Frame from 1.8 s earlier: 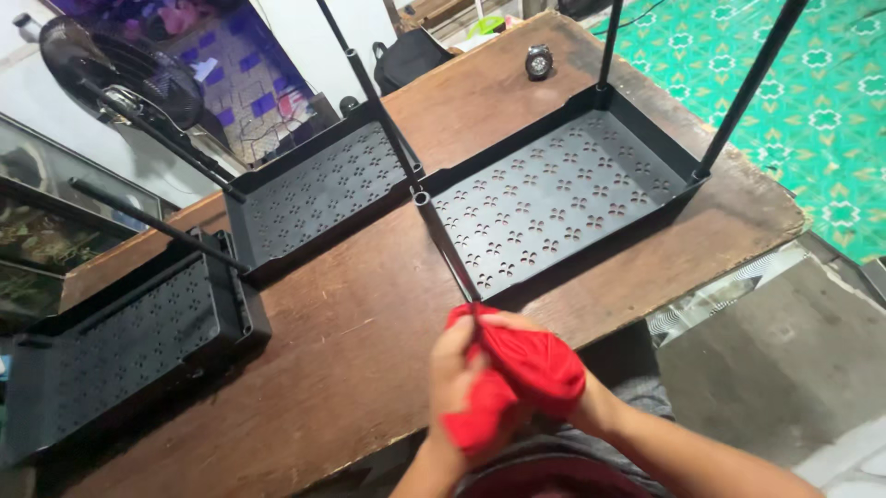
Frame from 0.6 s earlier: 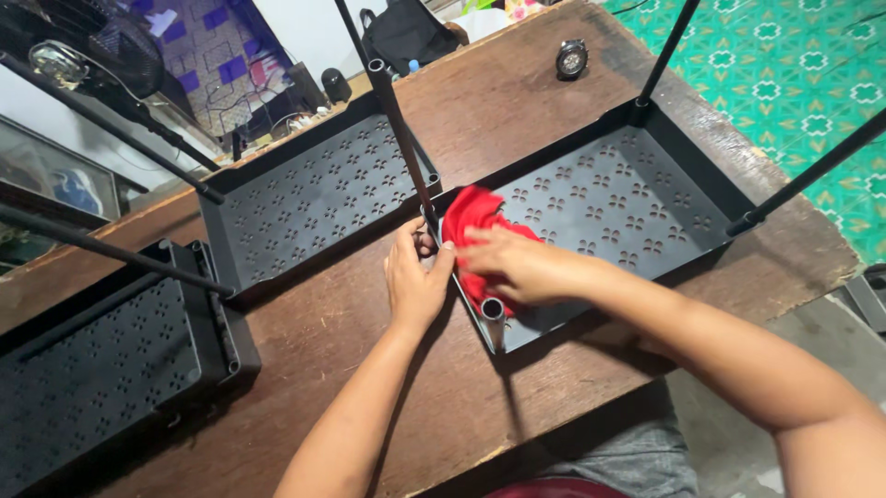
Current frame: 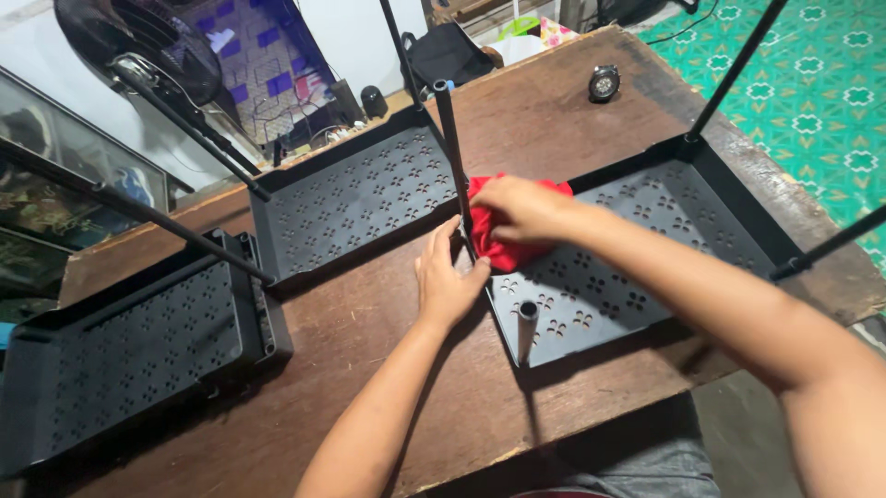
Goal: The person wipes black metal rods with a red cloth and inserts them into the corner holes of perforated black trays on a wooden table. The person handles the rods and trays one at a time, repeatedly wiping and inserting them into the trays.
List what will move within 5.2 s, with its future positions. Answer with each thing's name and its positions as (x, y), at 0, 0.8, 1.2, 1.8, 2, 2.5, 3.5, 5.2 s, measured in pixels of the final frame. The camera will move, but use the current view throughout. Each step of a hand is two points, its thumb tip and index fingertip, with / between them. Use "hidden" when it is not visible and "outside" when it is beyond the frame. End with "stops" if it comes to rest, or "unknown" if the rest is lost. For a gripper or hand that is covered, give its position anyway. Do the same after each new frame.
red cloth: (509, 225) (509, 235) (558, 217) (676, 193) (675, 198) (555, 280) (616, 275) (646, 237)
left hand: (485, 260)/(454, 214) (475, 261)/(450, 216) (476, 266)/(451, 219) (477, 265)/(453, 217) (480, 265)/(456, 218) (475, 262)/(452, 220) (465, 242)/(453, 201) (318, 366)/(239, 340)
right hand: (496, 226)/(475, 202) (516, 239)/(491, 219) (553, 200)/(542, 193) (636, 207)/(662, 155) (619, 222)/(644, 176) (543, 350)/(501, 309) (628, 299)/(635, 279) (584, 363)/(590, 327)

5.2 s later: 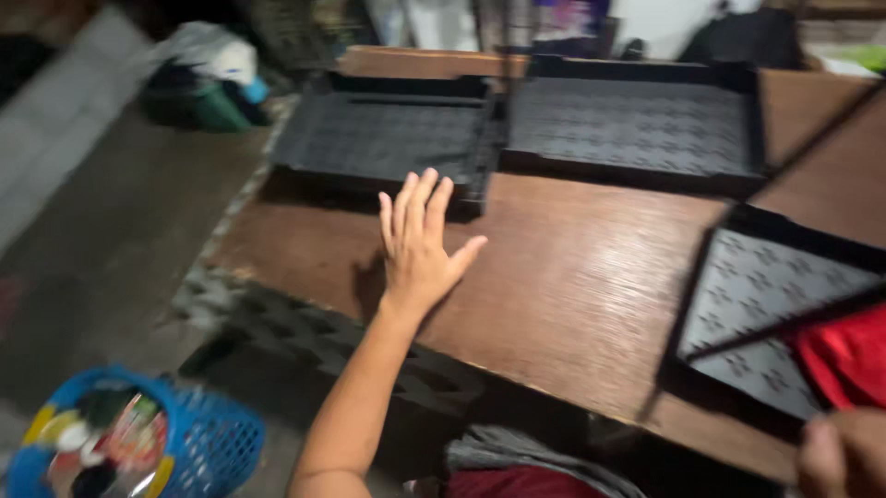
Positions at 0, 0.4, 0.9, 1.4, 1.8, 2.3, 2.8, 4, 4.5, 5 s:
red cloth: (847, 360) (847, 360) (847, 360) (847, 360) (847, 360) (847, 360) (847, 360) (762, 318) (796, 317) (845, 336)
black perforated tray: (385, 134) (377, 162) (333, 158) (252, 168) (231, 158) (265, 162) (358, 130) (375, 142) stops
black perforated tray: (401, 156) (401, 156) (401, 156) (381, 193) (396, 248) (456, 264) (538, 264) (546, 251) stops
left hand: (486, 246)/(448, 184) (370, 224)/(383, 215) (302, 247)/(317, 238) (236, 244)/(240, 234) (230, 234)/(231, 217) (286, 230)/(287, 213) (366, 190)/(366, 179) (772, 331)/(806, 288) (770, 329)/(785, 295) (766, 323)/(779, 292)
right hand: (754, 407)/(799, 378) (556, 404)/(557, 383) (515, 353)/(522, 326) (445, 269)/(432, 247) (510, 353)/(482, 322) (569, 370)/(559, 347) (643, 397)/(648, 355) (779, 364)/(833, 341) (791, 344)/(828, 291) outside

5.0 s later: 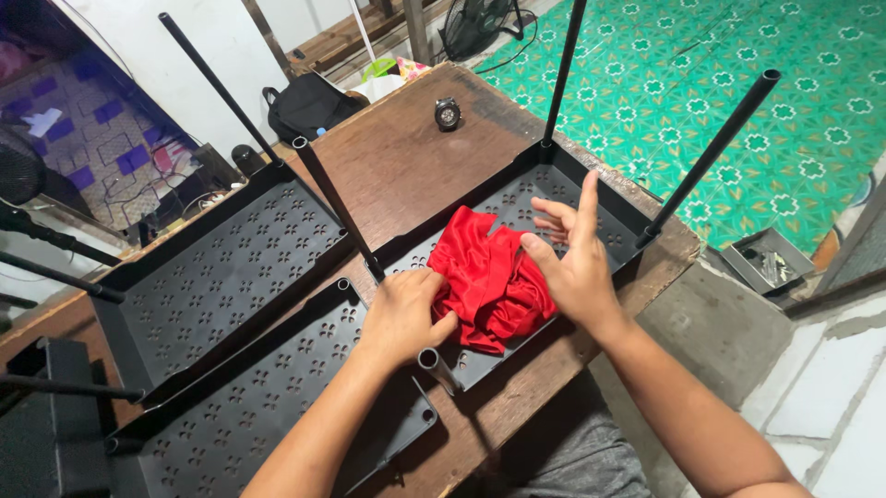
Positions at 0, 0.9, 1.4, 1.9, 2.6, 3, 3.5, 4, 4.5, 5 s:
red cloth: (487, 281) (530, 213) (549, 230) (501, 271) (494, 271) (507, 259) (487, 276) stops
black perforated tray: (39, 432) (39, 432) (39, 432) (39, 432) (39, 432) (39, 432) (39, 432) (39, 432) outside outside
black perforated tray: (263, 415) (263, 415) (263, 415) (263, 415) (263, 415) (263, 415) (317, 439) (377, 398) (349, 388) (373, 386)
left hand: (451, 313)/(439, 286) (436, 306)/(432, 276) (431, 308)/(431, 283) (430, 305)/(430, 282) (430, 305)/(432, 281) (352, 407)/(332, 375) outside outside outside outside
right hand: (516, 247)/(579, 173) (505, 229)/(509, 187) (540, 251)/(523, 217) (492, 309)/(471, 284) (467, 299)/(441, 255) (469, 297)/(448, 255) (481, 447)/(464, 463) (515, 420)/(505, 396) (472, 416)/(473, 402) (497, 387)/(501, 377)

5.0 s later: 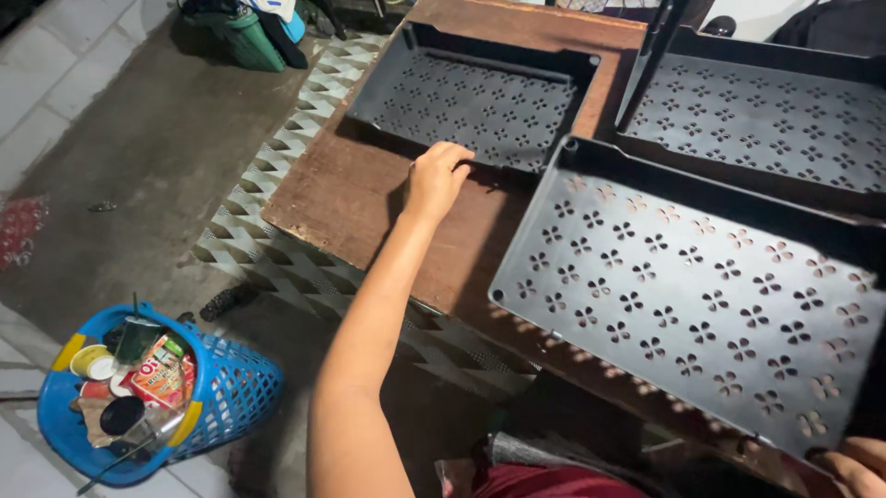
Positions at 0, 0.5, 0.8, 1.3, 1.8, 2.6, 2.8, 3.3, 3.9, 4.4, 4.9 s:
red cloth: outside outside outside outside outside outside outside outside outside outside (877, 298)
black perforated tray: (473, 101) (451, 88) (461, 80) (460, 92) (466, 56) stops
black perforated tray: (692, 297) (703, 274) (705, 240) (690, 287) (559, 266) (418, 209) (443, 199) (560, 121) stops
left hand: (469, 168)/(469, 155) (470, 153)/(471, 146) (476, 154)/(478, 146) (474, 159)/(471, 149) (376, 199)/(390, 192) (323, 196)/(314, 190) (340, 176)/(318, 168) (641, 174)/(639, 132) outside/(884, 212) (854, 238)/(879, 197) (857, 237)/(876, 183)
right hand: (794, 436)/(822, 440) (772, 424)/(806, 419) (782, 403)/(818, 397) (768, 436)/(777, 433) (676, 395)/(689, 372) (501, 289)/(523, 283) (525, 281)/(545, 262) (692, 334)/(713, 316) outside outside outside

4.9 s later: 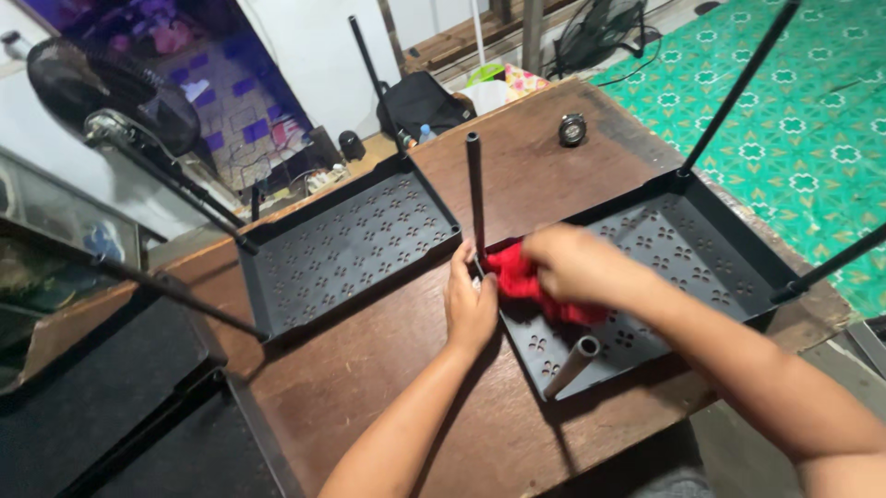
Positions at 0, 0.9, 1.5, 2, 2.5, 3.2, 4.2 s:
red cloth: (543, 281) (609, 209) (652, 202) (693, 243) (690, 227) (656, 280) (579, 349)
right hand: (539, 270)/(526, 258) (578, 214)/(562, 201) (609, 210)/(602, 198) (668, 243)/(685, 234) (701, 199)/(711, 198) (616, 270)/(620, 232) (558, 376)/(553, 372)

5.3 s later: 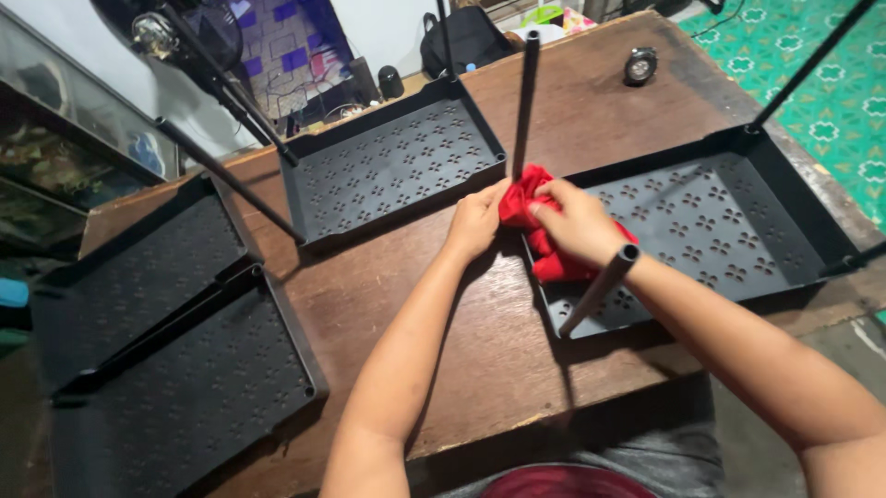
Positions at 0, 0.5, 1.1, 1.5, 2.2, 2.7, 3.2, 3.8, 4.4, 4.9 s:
red cloth: (554, 228) (586, 237) (611, 245) (612, 251) (635, 255) (607, 254) (598, 233) (693, 199) (617, 179) (595, 186)
left hand: (508, 187)/(516, 178) (517, 190)/(521, 177) (515, 190)/(519, 181) (515, 191)/(521, 180) (514, 196)/(520, 182) (517, 201)/(523, 183) (519, 205)/(520, 178) (518, 213)/(518, 178) (516, 210)/(505, 166) (516, 203)/(511, 177)
right hand: (536, 207)/(540, 200) (582, 227)/(575, 224) (562, 254)/(544, 245) (565, 255)/(538, 234) (596, 257)/(585, 243) (562, 267)/(556, 258) (536, 240)/(547, 216) (622, 179)/(642, 168) (559, 193)/(577, 174) (546, 194)/(559, 177)

